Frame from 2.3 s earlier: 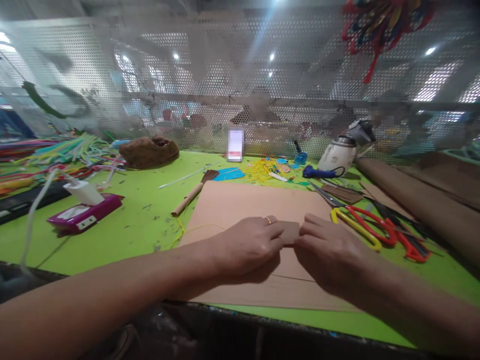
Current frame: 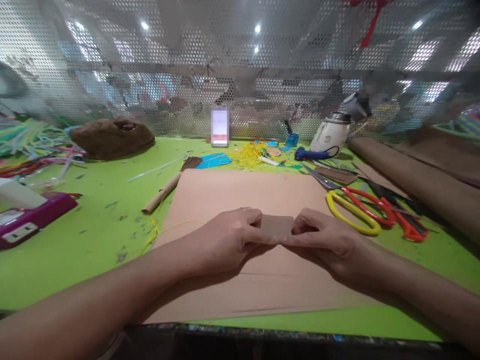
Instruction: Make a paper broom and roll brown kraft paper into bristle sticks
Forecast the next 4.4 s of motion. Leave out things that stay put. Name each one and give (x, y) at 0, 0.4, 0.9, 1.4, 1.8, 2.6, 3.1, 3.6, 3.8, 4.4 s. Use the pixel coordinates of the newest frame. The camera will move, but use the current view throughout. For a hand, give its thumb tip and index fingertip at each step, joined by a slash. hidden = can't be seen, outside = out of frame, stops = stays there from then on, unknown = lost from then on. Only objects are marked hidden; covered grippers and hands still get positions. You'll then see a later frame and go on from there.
small brown kraft paper piece: (277, 228) (275, 229) (273, 230) (276, 233) (279, 231) (280, 232) (282, 237) (274, 250) (274, 253) (272, 254)
left hand: (272, 245)/(275, 251) (266, 248)/(269, 254) (253, 247)/(246, 261) (260, 251)/(259, 263) (268, 260)/(266, 266) (268, 246)/(261, 250) (263, 227)/(264, 236) (258, 232)/(262, 237) (260, 234)/(265, 238) (256, 236)/(255, 243)
right hand: (297, 247)/(280, 249) (298, 249)/(289, 255) (300, 251)/(295, 258) (304, 254)/(296, 260) (297, 258)/(286, 262) (305, 251)/(302, 258) (300, 231)/(300, 243) (288, 234)/(285, 244) (286, 232)/(287, 245) (288, 240)/(282, 248)

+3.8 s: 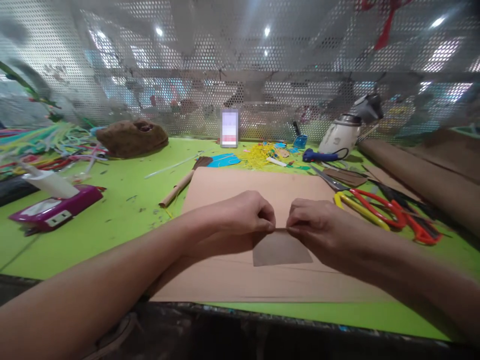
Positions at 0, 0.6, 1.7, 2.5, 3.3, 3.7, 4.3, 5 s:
small brown kraft paper piece: (281, 247) (280, 248) (285, 247) (281, 246) (288, 255) (288, 250) stops
left hand: (268, 229)/(273, 233) (265, 230)/(264, 236) (267, 244)/(263, 247) (284, 224)/(271, 241) (290, 236)/(284, 247) (284, 238)/(267, 254) (282, 240)/(272, 251) (277, 240)/(267, 245)
right hand: (293, 228)/(294, 239) (295, 235)/(290, 243) (300, 242)/(307, 252) (304, 245)/(307, 258) (294, 236)/(303, 252) (299, 231)/(308, 249) (292, 238)/(298, 249) (303, 238)/(320, 250)

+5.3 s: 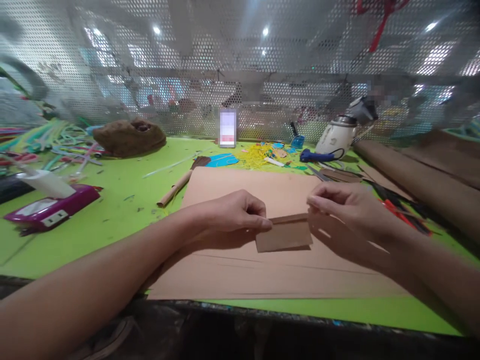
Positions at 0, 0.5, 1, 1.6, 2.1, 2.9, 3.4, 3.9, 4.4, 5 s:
small brown kraft paper piece: (283, 233) (282, 234) (284, 221) (285, 228) (285, 227) (279, 227) (280, 228) (282, 226) (282, 226) (278, 228)
left hand: (272, 228)/(258, 234) (267, 219)/(269, 229) (266, 213)/(270, 219) (265, 242)/(267, 248) (270, 234)/(271, 244) (263, 227)/(260, 239) (263, 227)/(263, 234) (275, 232)/(288, 238) (262, 245)/(274, 240) unknown
right hand: (308, 204)/(312, 214) (298, 218)/(294, 222) (301, 216)/(303, 223) (299, 241)/(299, 252) (294, 236)/(293, 248) (296, 232)/(298, 240) (298, 231)/(299, 239) (297, 231)/(294, 237) (298, 240)/(289, 243) (309, 248)/(298, 250)

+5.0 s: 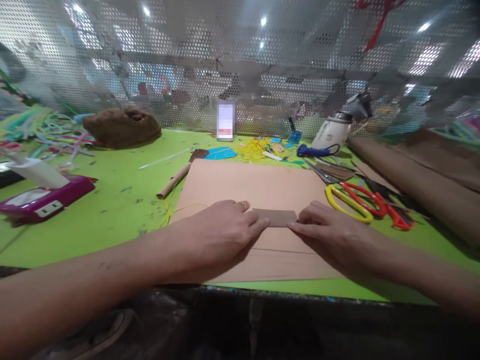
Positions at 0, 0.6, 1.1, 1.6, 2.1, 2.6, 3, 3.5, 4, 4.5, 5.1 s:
small brown kraft paper piece: (277, 218) (276, 220) (288, 224) (283, 224) (280, 230) (273, 231) (272, 229) (274, 227) (275, 228) (285, 231) (275, 214)

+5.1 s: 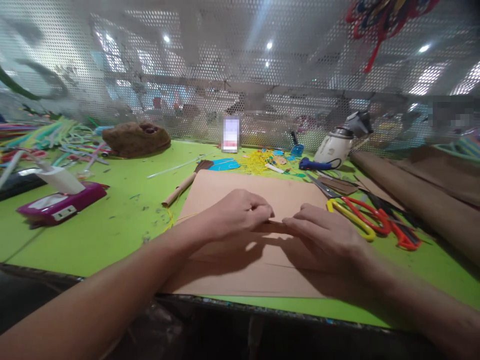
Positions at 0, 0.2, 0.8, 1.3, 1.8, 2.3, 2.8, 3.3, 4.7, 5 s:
small brown kraft paper piece: (275, 227) (278, 229) (284, 233) (286, 238) (281, 242) (280, 242) (280, 239) (277, 235) (278, 199) (284, 213)
left hand: (270, 216)/(269, 229) (282, 219)/(272, 242) (283, 231)/(273, 238) (278, 233)/(278, 250) (284, 238)/(273, 253) (269, 236)/(262, 249) (263, 233)/(258, 235) (263, 228)/(260, 231) (287, 215)/(282, 226) (282, 216)/(276, 231)
right hand: (295, 236)/(286, 236) (295, 240)/(285, 233) (289, 229)/(296, 248) (293, 234)/(294, 245) (287, 241)/(289, 251) (289, 236)/(296, 249) (295, 237)/(297, 245) (295, 234)/(294, 241) (290, 232)/(286, 236) (294, 222)/(285, 217)

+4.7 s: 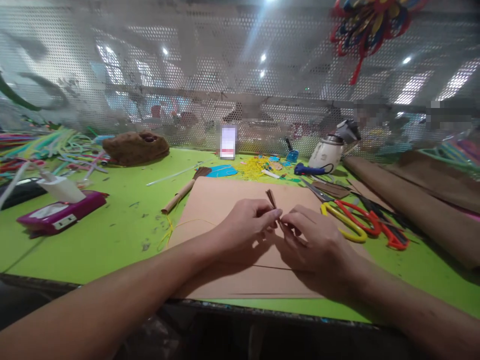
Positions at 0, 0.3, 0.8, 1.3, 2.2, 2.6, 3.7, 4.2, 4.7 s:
small brown kraft paper piece: (274, 204) (279, 217) (276, 235) (272, 240) (274, 238) (272, 235) (271, 232) (275, 235) (276, 241)
left hand: (282, 219)/(278, 230) (277, 220)/(272, 235) (274, 230)/(272, 238) (269, 232)/(267, 236) (260, 234)/(257, 239) (256, 234)/(253, 238) (262, 222)/(254, 238) (276, 238)/(270, 249) (280, 243)/(272, 248)
right hand: (285, 235)/(282, 239) (288, 225)/(280, 220) (286, 232)/(281, 242) (278, 234)/(278, 242) (286, 235)/(288, 243) (288, 238)/(289, 244) (291, 246)/(290, 255) (288, 248)/(291, 262) (280, 242)/(277, 249)

